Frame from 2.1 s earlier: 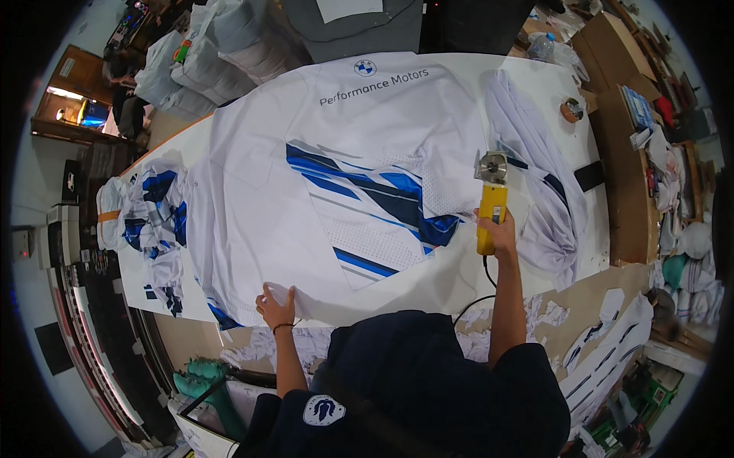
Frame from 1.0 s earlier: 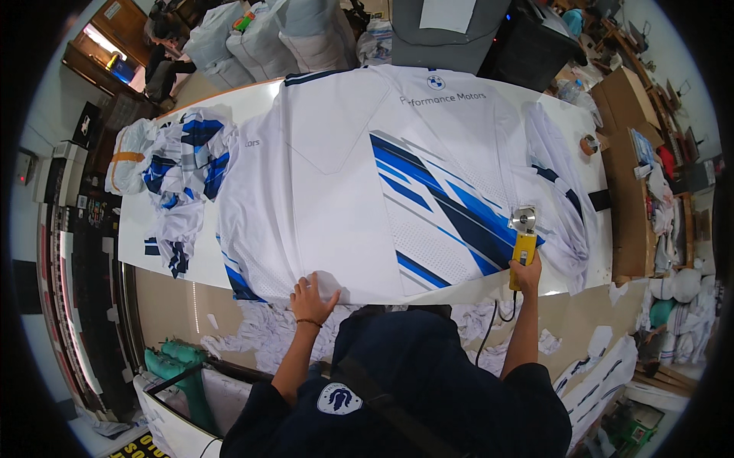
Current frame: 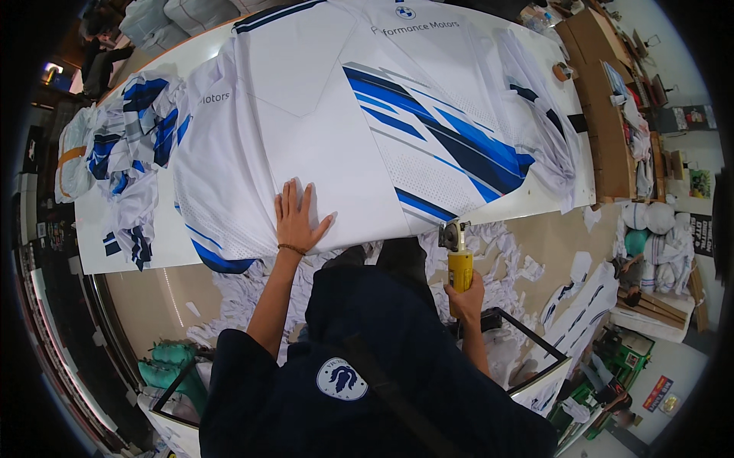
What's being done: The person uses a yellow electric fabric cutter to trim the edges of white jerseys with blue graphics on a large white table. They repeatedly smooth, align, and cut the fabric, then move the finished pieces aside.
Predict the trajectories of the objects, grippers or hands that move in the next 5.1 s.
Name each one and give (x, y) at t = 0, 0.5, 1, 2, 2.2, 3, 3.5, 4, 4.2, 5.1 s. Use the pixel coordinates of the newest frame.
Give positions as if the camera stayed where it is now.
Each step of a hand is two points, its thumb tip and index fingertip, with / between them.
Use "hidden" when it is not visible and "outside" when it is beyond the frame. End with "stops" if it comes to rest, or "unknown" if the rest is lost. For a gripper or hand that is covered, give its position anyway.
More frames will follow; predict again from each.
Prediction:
yellow electric fabric cutter: (460, 266) (436, 275) (435, 272) (435, 259) (432, 249) (418, 199) (400, 150) (381, 106) (375, 91) (363, 68)
right hand: (447, 286)/(463, 271) (430, 296)/(447, 273) (428, 293)/(445, 269) (429, 276)/(445, 258) (427, 268)/(443, 249) (416, 224)/(432, 206) (399, 175)/(417, 156) (380, 130)/(398, 112) (373, 113)/(391, 98) (363, 86)/(380, 72)

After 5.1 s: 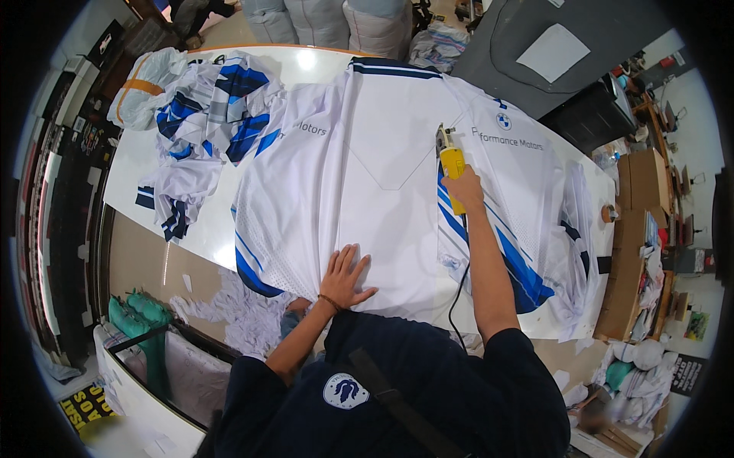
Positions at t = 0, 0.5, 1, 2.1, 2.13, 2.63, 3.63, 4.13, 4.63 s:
yellow electric fabric cutter: (452, 163) (486, 247) (526, 255) (543, 296) (542, 296) (522, 301) (463, 299) (467, 285) (471, 273)
white and blue jersey panel with BMW logo: (502, 206) (502, 206) (489, 207) (521, 226) stops
white and blue printed fabric sheet: (342, 192) (346, 188) (333, 170) (351, 233) (351, 235) (354, 226) (354, 221) (357, 225) (360, 225)
left hand: (375, 290)/(368, 258) (369, 275)/(368, 269) (356, 222)/(345, 208) (399, 283)/(384, 239) (403, 283)/(391, 242) (409, 245)/(382, 204) (409, 273)/(412, 260) stops
right hand: (446, 181)/(463, 171) (476, 265)/(481, 251) (513, 264)/(521, 255) (533, 306)/(541, 296) (531, 307)/(539, 296) (511, 312)/(523, 302) (452, 317)/(471, 309) (455, 303)/(475, 297) (460, 292)/(479, 284)

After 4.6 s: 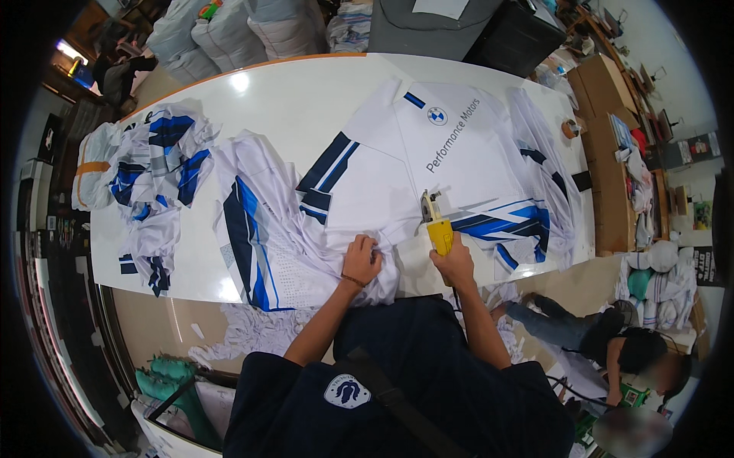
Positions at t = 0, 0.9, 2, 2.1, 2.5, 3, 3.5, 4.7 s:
yellow electric fabric cutter: (439, 231) (426, 169) (468, 168) (494, 191) (561, 270) (534, 263) (493, 221) (512, 187)
white and blue jersey panel with BMW logo: (474, 168) (474, 168) (474, 168) (474, 168) (474, 172) (376, 149) (123, 154) (161, 160)
left hand: (377, 254)/(376, 243) (377, 256)/(377, 245) (384, 252)/(380, 234) (400, 240)/(397, 218) (427, 217)/(423, 207) (244, 74)/(242, 74) (56, 114)/(48, 123) (393, 244)/(390, 250)
right hand: (434, 253)/(451, 239) (423, 190)/(440, 175) (461, 183)/(463, 178) (485, 207)/(487, 201) (548, 276)/(550, 274) (524, 267)/(524, 264) (491, 228)/(491, 228) (395, 244)/(398, 225)

